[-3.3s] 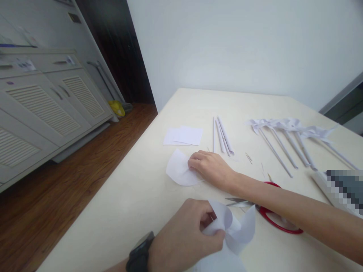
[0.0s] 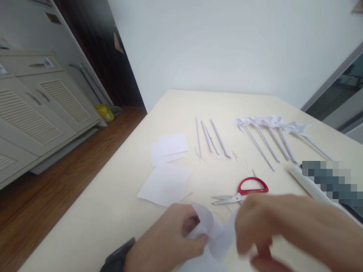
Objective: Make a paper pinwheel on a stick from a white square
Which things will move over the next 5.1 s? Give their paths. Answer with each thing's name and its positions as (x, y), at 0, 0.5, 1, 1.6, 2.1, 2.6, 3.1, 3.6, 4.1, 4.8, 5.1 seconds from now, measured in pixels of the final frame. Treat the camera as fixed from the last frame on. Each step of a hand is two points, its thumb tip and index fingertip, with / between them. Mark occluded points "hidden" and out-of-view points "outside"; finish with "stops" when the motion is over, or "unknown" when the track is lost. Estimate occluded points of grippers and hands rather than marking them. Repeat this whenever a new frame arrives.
white paper pinwheel head: (211, 238) (216, 242) (216, 240) (214, 233) (215, 220) (216, 224) (217, 226) (218, 225) (211, 218) (211, 217) (212, 215)
left hand: (205, 237)/(218, 245) (208, 235)/(214, 239) (205, 229)/(213, 218) (210, 227)/(222, 218) (214, 219)/(220, 207) (216, 223)/(222, 209) (214, 227)/(226, 213) (218, 226)/(226, 220) (211, 215)/(221, 207) (209, 214)/(217, 209) (209, 212)/(216, 212)

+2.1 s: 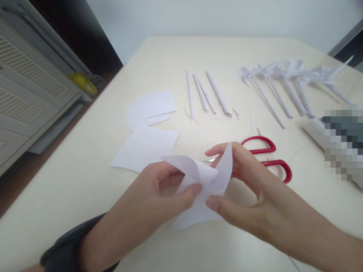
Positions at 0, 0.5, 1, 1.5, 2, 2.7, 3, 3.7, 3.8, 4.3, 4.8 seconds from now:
left hand: (203, 186)/(212, 171) (205, 190)/(214, 173) (202, 195)/(219, 178) (206, 194)/(218, 187) (198, 182)/(212, 172) (195, 181)/(208, 174) (195, 178)/(205, 178) (196, 182)/(202, 187) (198, 182)/(201, 188) (197, 187)/(198, 192) (199, 189)/(200, 193)
right hand: (211, 202)/(211, 164) (217, 193)/(210, 163) (212, 197)/(208, 163) (214, 196)/(208, 164) (212, 226)/(201, 212) (215, 192)/(210, 200) (216, 189)/(209, 194) (216, 187)/(212, 197) (216, 187)/(212, 197) (219, 189)/(219, 197) (218, 189)/(222, 198)

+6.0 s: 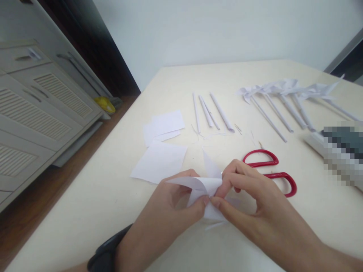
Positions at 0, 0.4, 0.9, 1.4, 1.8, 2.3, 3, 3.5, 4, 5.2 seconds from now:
white paper pinwheel head: (208, 193) (209, 194) (211, 197) (210, 194) (212, 196) (213, 197) (212, 198) (209, 199) (208, 197) (206, 204)
left hand: (205, 198)/(210, 199) (210, 199)/(213, 199) (211, 196)/(221, 190) (212, 198)/(224, 193) (211, 196)/(223, 187) (211, 198)/(221, 189) (208, 192)/(209, 191) (202, 193)/(199, 186) (205, 193)/(205, 193) (205, 205)/(220, 195)
right hand: (220, 198)/(223, 205) (221, 196)/(224, 206) (223, 196)/(226, 209) (226, 197)/(229, 199) (221, 189)/(224, 168) (223, 191)/(225, 168) (251, 129)/(240, 127) (246, 132)/(244, 129) (254, 136)/(241, 145) (228, 198)/(211, 207)

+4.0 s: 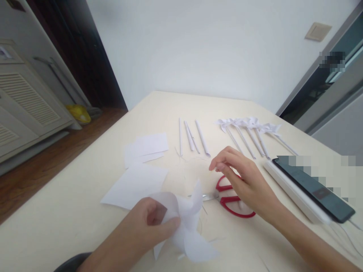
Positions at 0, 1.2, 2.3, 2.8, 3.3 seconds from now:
white paper pinwheel head: (184, 222) (182, 228) (176, 230) stops
left hand: (182, 217)/(182, 218) (180, 230)/(195, 219) (180, 235)/(186, 228) (183, 231)/(183, 228) (182, 234)/(186, 231)
right hand: (223, 165)/(213, 172) (200, 220)/(185, 231) (190, 235)/(184, 258) (192, 234)/(187, 258) (194, 232)/(184, 245)

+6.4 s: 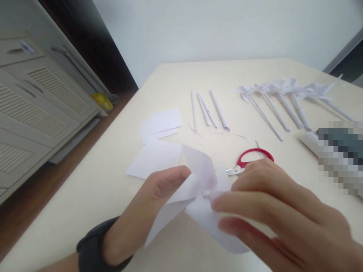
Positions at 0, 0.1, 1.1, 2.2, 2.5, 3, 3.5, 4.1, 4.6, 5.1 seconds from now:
white paper pinwheel head: (203, 198) (203, 199) (208, 200) (217, 194) (220, 194) (215, 200) (206, 196) (187, 189) (196, 181) (205, 190)
toothpick pin with paper head: (205, 194) (207, 195) (203, 197) (204, 196) (204, 196) (198, 206) (190, 183) (180, 170) hidden hidden
left hand: (201, 195)/(211, 179) (199, 198)/(211, 182) (195, 198)/(198, 199) (185, 203)/(193, 203) (186, 202)/(192, 204) (192, 207)/(206, 207) (191, 183)/(194, 188) (187, 170)/(187, 180) (195, 178)/(191, 181) (202, 189)/(196, 190)
right hand: (226, 208)/(222, 208) (226, 203)/(221, 204) (218, 194)/(222, 199) unknown

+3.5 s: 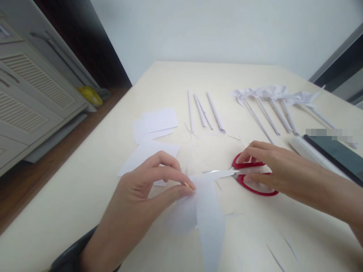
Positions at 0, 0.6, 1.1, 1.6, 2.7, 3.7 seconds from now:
white paper pinwheel head: (203, 198) (185, 191) (195, 183) (203, 192) (218, 182) (235, 163)
thin rolled paper stick: (190, 112) (190, 112) (190, 112) (190, 112) (190, 112) (198, 187)
toothpick pin with paper head: (188, 185) (178, 172) hidden hidden (223, 184) (226, 153)
left hand: (188, 185)/(192, 190) (185, 172)/(185, 182) (193, 180)/(189, 183) (200, 191)/(194, 192) (190, 98)/(187, 94) (206, 209)/(193, 210)
right hand: (251, 171)/(242, 170) (245, 174)/(237, 170) (235, 178)/(231, 180) (222, 195)/(219, 198) (241, 183)/(231, 189) (245, 158)/(251, 164)

